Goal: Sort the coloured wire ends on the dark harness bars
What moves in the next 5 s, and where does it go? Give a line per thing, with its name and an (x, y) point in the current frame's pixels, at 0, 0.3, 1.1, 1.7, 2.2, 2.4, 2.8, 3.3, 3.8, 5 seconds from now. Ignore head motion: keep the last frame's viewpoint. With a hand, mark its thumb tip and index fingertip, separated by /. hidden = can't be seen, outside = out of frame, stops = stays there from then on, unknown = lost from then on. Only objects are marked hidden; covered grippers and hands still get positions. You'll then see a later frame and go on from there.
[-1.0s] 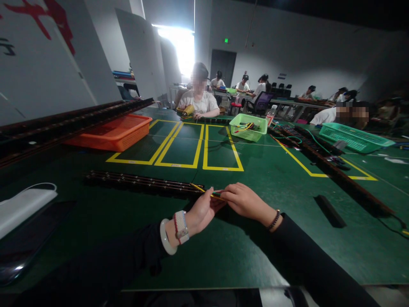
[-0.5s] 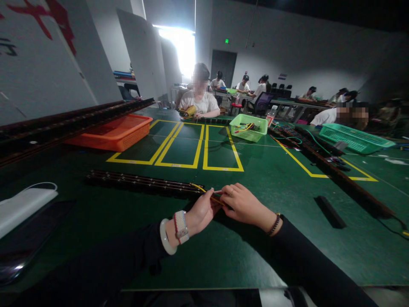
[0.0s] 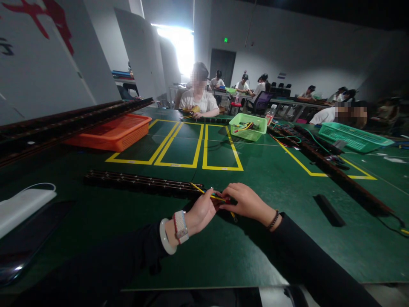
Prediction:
left hand: (214, 190)/(220, 193) (214, 189)/(220, 193) (219, 190)/(221, 194) (218, 189)/(223, 193) (218, 188)/(224, 191) (217, 187)/(225, 191) (216, 186)/(226, 191) (215, 187)/(225, 195) (217, 188)/(224, 196) (224, 192)/(232, 209)
right hand: (222, 207)/(225, 199) (225, 200)/(225, 200) (226, 190)/(222, 188) (226, 188)/(225, 186) (226, 199)/(226, 199) (228, 191)/(225, 190) (230, 187)/(225, 185) (229, 189)/(226, 188) (229, 191)/(226, 192) (229, 197)/(224, 195)

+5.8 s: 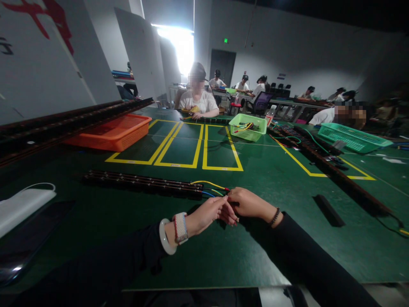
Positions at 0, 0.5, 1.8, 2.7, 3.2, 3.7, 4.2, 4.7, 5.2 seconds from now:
left hand: (227, 196)/(235, 214) (229, 196)/(234, 214) (217, 187)/(222, 193) (216, 188)/(228, 187) (217, 188)/(224, 190) (216, 189)/(221, 192) (215, 189)/(220, 192) (214, 184)/(222, 195) (217, 187)/(223, 193)
right hand: (230, 204)/(230, 209) (223, 192)/(219, 182) (221, 198)/(216, 195) (221, 198)/(217, 199) (223, 199)/(217, 193) (230, 198)/(216, 192) (227, 202)/(214, 199) (225, 206)/(217, 202) (227, 187)/(224, 184)

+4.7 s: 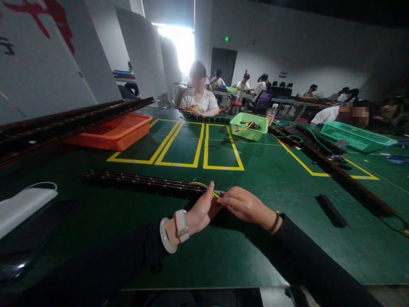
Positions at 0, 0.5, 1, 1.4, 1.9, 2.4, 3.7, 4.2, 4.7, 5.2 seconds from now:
left hand: (214, 184)/(223, 195) (218, 187)/(224, 193) (217, 190)/(225, 194) (218, 189)/(225, 195) (218, 188)/(226, 192) (217, 185)/(230, 191) (219, 188)/(225, 197) (217, 188)/(224, 195) (221, 191)/(229, 204) (225, 193)/(231, 208)
right hand: (226, 206)/(218, 202) (228, 187)/(225, 184) (227, 186)/(220, 186) (229, 187)/(224, 184) (225, 210)/(227, 203) (231, 192)/(229, 191) (229, 192)/(228, 194) (228, 206)/(224, 203) (229, 199)/(228, 206) (227, 190)/(224, 191)

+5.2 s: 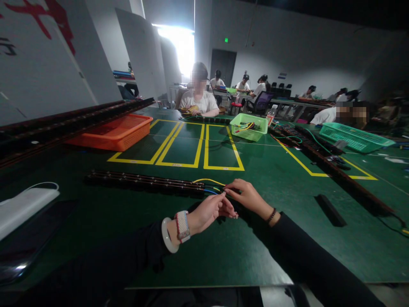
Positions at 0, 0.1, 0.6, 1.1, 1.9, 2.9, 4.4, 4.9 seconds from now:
left hand: (225, 193)/(232, 207) (226, 192)/(232, 208) (229, 194)/(233, 210) (220, 188)/(228, 197) (213, 185)/(225, 187) (217, 188)/(226, 192) stops
right hand: (227, 190)/(224, 191) (225, 190)/(222, 184) (222, 196)/(218, 192) (225, 190)/(219, 192) (222, 192)/(220, 191) (223, 197)/(222, 199) (227, 212)/(216, 209) (230, 187)/(226, 184)

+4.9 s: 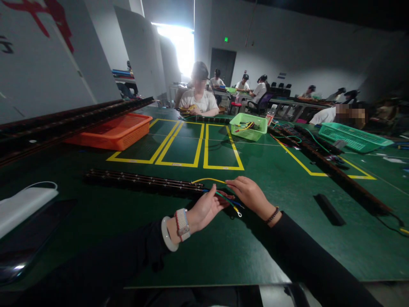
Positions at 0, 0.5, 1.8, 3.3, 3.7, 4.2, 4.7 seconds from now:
left hand: (217, 186)/(225, 192) (218, 188)/(224, 192) (218, 185)/(227, 191) (219, 188)/(226, 197) (218, 186)/(228, 190) (222, 189)/(230, 202) (231, 196)/(232, 220)
right hand: (230, 187)/(226, 184) (228, 195)/(222, 192) (229, 192)/(227, 192) (229, 196)/(227, 199) (228, 204)/(225, 195) (232, 195)/(224, 195) (231, 197)/(227, 199)

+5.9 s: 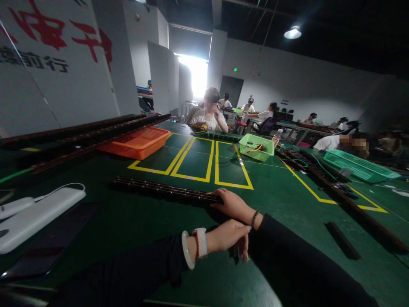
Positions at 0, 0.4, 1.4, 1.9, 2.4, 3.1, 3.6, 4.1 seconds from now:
short dark harness bar with coloured wire ends: (171, 191) (227, 150) (252, 141) (264, 145) (270, 148) stops
left hand: (254, 226)/(249, 250) (254, 226)/(248, 249) (249, 225)/(246, 246) (250, 226)/(248, 246) (237, 220)/(233, 224) (143, 174)/(142, 177) unknown
right hand: (213, 206)/(214, 197) (259, 163)/(262, 153) (277, 142)/(287, 140) (275, 152)/(277, 156) unknown

